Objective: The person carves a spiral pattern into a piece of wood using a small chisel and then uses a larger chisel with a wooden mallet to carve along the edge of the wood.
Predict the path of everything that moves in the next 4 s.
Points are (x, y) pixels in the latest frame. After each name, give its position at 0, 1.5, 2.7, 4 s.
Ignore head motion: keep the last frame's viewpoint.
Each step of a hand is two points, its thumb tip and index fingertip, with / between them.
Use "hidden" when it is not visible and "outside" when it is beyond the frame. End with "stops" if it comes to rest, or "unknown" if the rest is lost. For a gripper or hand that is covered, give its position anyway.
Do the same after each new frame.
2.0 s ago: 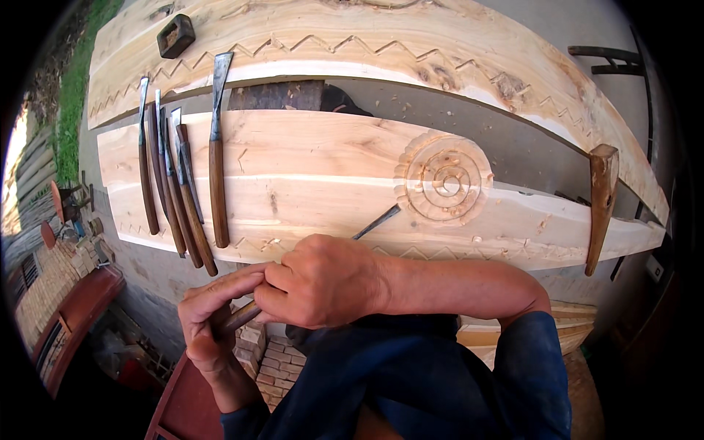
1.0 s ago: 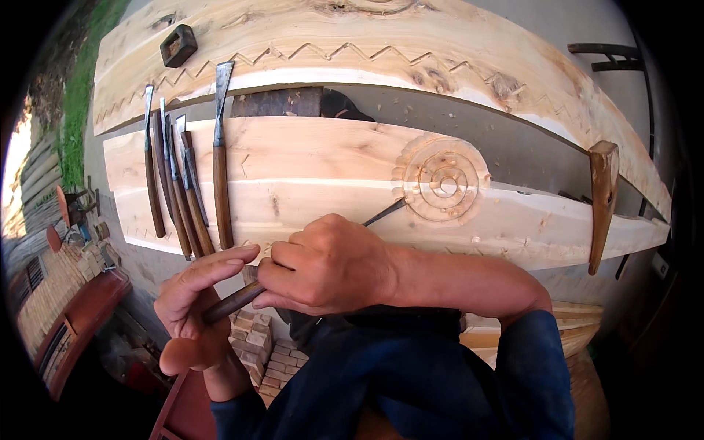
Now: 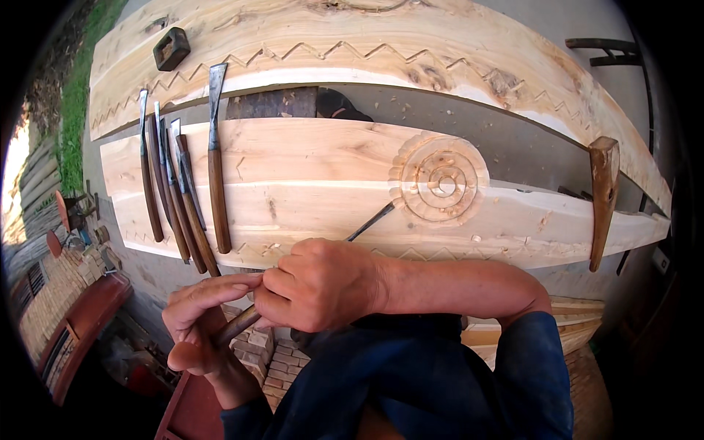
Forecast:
small wooden-handled carving chisel: (307, 272) (328, 287) (320, 279) (318, 272)
left hand: (163, 377)/(240, 285) (220, 372)/(283, 299) (161, 397)/(210, 285) (161, 386)/(221, 288)
right hand: (274, 310)/(283, 290) (296, 326)/(314, 309) (285, 321)/(299, 301) (285, 312)/(303, 291)

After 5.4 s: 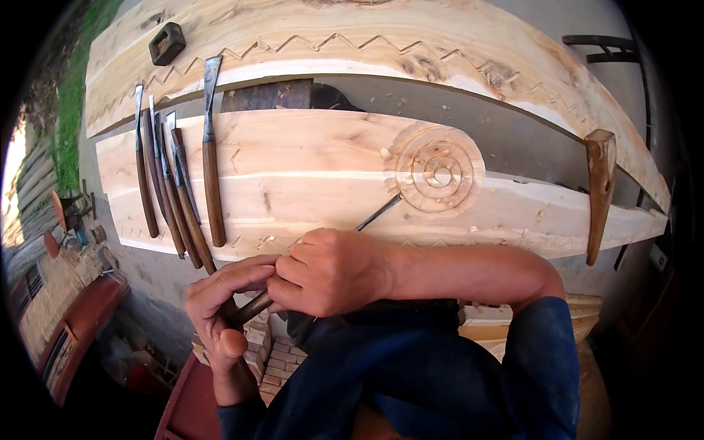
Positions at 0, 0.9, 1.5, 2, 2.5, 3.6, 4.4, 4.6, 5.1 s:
small wooden-handled carving chisel: (317, 258) (326, 279) (324, 262) (328, 283) (326, 281) (352, 289) (342, 288) (342, 287) (332, 285)
left hand: (232, 354)/(269, 270) (239, 391)/(276, 304) (236, 341)/(267, 274) (237, 382)/(276, 307) (231, 374)/(273, 302) (285, 375)/(301, 310) (276, 371)/(294, 303) (272, 369)/(293, 303) (202, 392)/(247, 290)
right hand: (288, 292)/(302, 283) (291, 330)/(312, 308) (292, 303)/(308, 286) (293, 332)/(314, 311) (297, 318)/(311, 309) (315, 327)/(333, 315) (314, 340)/(330, 317) (317, 328)/(329, 315) (303, 332)/(318, 310)

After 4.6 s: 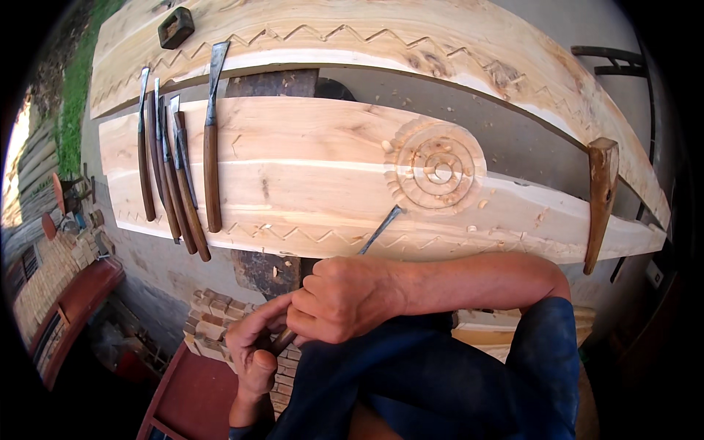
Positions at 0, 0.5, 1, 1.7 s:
left hand: (260, 360)/(286, 294) (189, 379)/(240, 279) (221, 397)/(252, 291) (253, 410)/(260, 297)
right hand: (308, 321)/(322, 308) (295, 325)/(310, 303) (299, 327)/(316, 303) (311, 322)/(322, 301)

